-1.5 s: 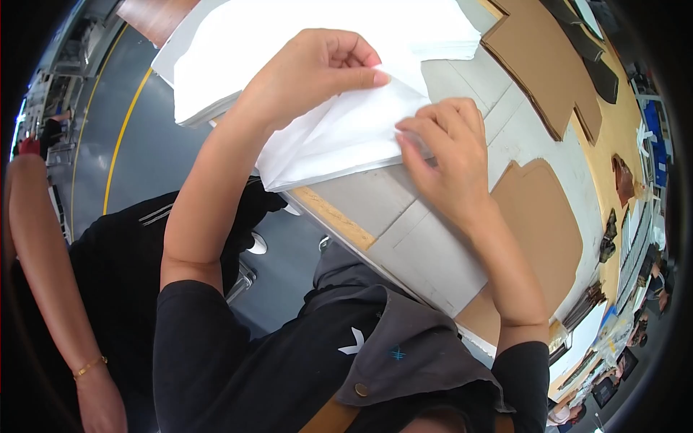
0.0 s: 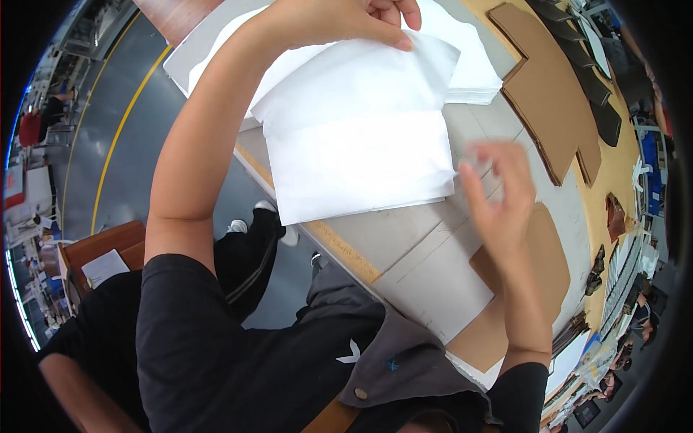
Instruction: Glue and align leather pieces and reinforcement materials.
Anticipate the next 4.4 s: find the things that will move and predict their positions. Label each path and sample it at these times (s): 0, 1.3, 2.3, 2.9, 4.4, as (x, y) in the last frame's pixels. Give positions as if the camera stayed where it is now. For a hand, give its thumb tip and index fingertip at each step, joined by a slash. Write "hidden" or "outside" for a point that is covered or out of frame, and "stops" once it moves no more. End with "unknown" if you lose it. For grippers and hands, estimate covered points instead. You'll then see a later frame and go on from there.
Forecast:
white T-shaped reinforcement sheet: (341, 70) (331, 73) (333, 63) outside (316, 80)
left hand: (403, 45)/(404, 29) (300, 67)/(298, 51) (198, 120)/(197, 99) outside (188, 150)/(188, 134)
right hand: (455, 175)/(466, 144) (406, 97)/(402, 86) (496, 82)/(491, 68) outside (325, 182)/(302, 148)

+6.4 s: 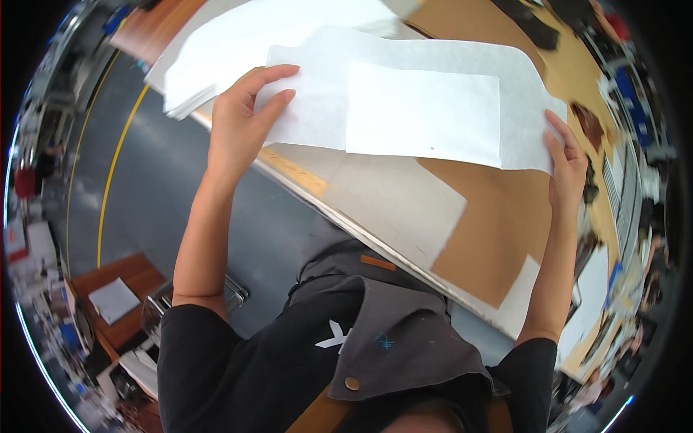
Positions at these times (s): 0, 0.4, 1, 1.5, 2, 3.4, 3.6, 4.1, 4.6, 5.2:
white T-shaped reinforcement sheet: (422, 108) (523, 185) (512, 191) (510, 191) (512, 193) (503, 193) (505, 191) (505, 189) (509, 198) (508, 198)
left hand: (288, 99)/(295, 78) (446, 121)/(452, 108) (448, 128)/(454, 119) (449, 128)/(454, 121) (443, 127)/(448, 118) (425, 125)/(432, 111) (421, 136)/(428, 121) (415, 144)/(429, 125) (408, 153)/(423, 142) (416, 155)/(425, 151)
right hand: (545, 134)/(545, 115) (585, 238)/(591, 225) (570, 244)/(576, 232) (568, 244)/(573, 232) (565, 245)/(571, 233) (544, 249)/(560, 227) (549, 253)/(563, 232) (550, 252)/(561, 230) (546, 257)/(555, 241) (524, 256)/(529, 250)

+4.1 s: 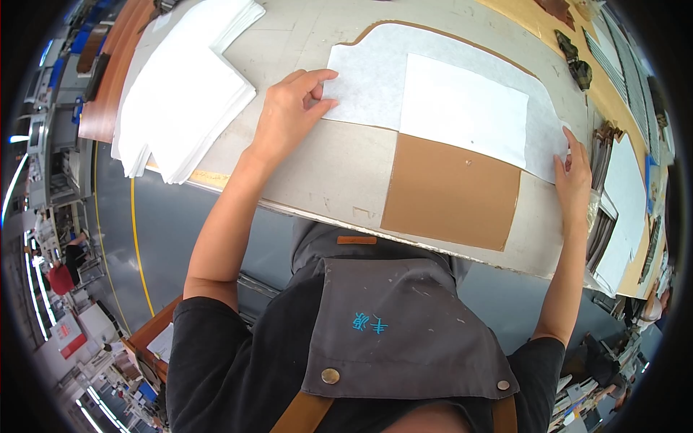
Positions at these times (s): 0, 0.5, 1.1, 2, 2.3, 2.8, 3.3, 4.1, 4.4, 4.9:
white T-shaped reinforcement sheet: (463, 103) (464, 111) (465, 112) (463, 114) (458, 114) (460, 114) (460, 113) (469, 122) (466, 134) (464, 136)
left hand: (330, 101)/(333, 77) (320, 115)/(326, 97) (330, 113)/(335, 104) (356, 80)/(358, 34) (434, 78)/(437, 38) (405, 57)/(400, 15) (410, 67)/(410, 61) (409, 152)/(423, 122) (379, 209)/(418, 196) (377, 232)/(386, 222)
right hand: (561, 160)/(564, 130) (555, 167)/(559, 145) (525, 174)/(527, 166) (546, 136)/(559, 111) (505, 91)/(509, 62) (534, 92)/(544, 67) (531, 100)/(531, 80) (531, 183)/(529, 161) (507, 238)/(505, 220) (492, 253)/(498, 244)

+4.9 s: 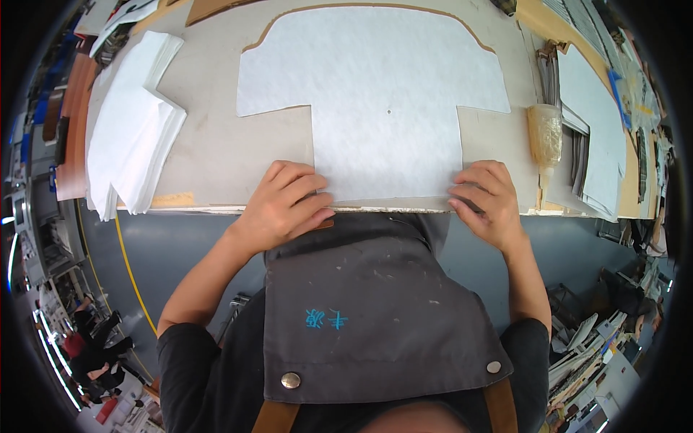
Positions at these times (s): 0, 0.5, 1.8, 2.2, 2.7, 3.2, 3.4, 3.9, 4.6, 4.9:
left hand: (325, 211)/(328, 198) (317, 191)/(320, 176) (332, 61)/(332, 22) (359, 55)/(360, 15) (301, 43)/(299, 7) (299, 92)/(286, 43) (358, 158)/(360, 97) (286, 76)/(278, 43) (271, 64)/(276, 36) (279, 61)/(285, 37)
right hand: (456, 202)/(458, 190) (454, 183)/(459, 177) (442, 60)/(442, 33) (422, 52)/(424, 23) (481, 59)/(492, 38) (469, 75)/(478, 40) (401, 112)/(403, 62) (500, 100)/(512, 69) (487, 83)/(489, 53) (469, 65)/(467, 39)

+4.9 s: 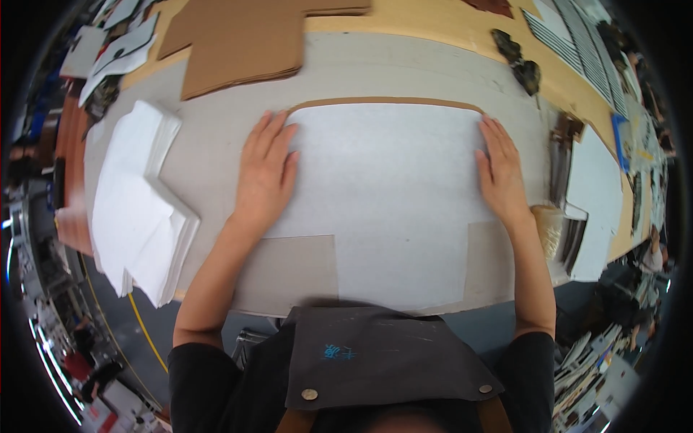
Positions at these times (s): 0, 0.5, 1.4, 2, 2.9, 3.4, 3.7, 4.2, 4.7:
translucent glue squeeze bottle: (548, 231) (550, 227) (333, 37) (278, 48) (459, 25) (550, 215) (543, 244) stops
left hand: (287, 153)/(293, 127) (300, 152)/(304, 130) (313, 161)/(315, 139) unknown
right hand: (480, 153)/(482, 123) (545, 220)/(568, 196) (353, 53)/(378, 18) (294, 75)/(335, 13) (496, 18)/(476, 13) (545, 210)/(562, 183) (533, 195)/(549, 170) (440, 135)/(444, 102) (446, 140)/(450, 104)

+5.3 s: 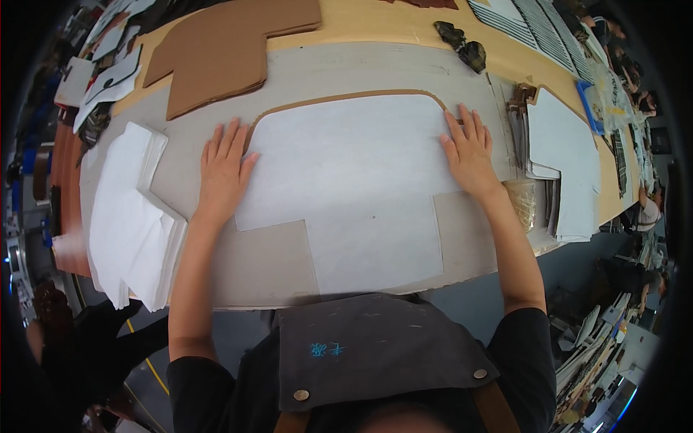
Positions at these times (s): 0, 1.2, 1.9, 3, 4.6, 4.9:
white T-shaped reinforcement sheet: (365, 186) (365, 186) (364, 182) (365, 184) (570, 167) (547, 155)
brown T-shaped leather piece: (346, 96) (346, 96) (348, 95) (363, 93) (585, 100) (556, 105)
left hand: (251, 154)/(243, 123) (314, 199)/(295, 157) (274, 117)/(262, 103) (285, 112)/(276, 112) (537, 125)/(526, 128) (452, 117)/(447, 117)
right hand: (446, 140)/(450, 115) (397, 192)/(394, 153) (452, 133)/(456, 106) (458, 105)/(454, 113) (623, 178)/(620, 180) (600, 177)/(598, 172)

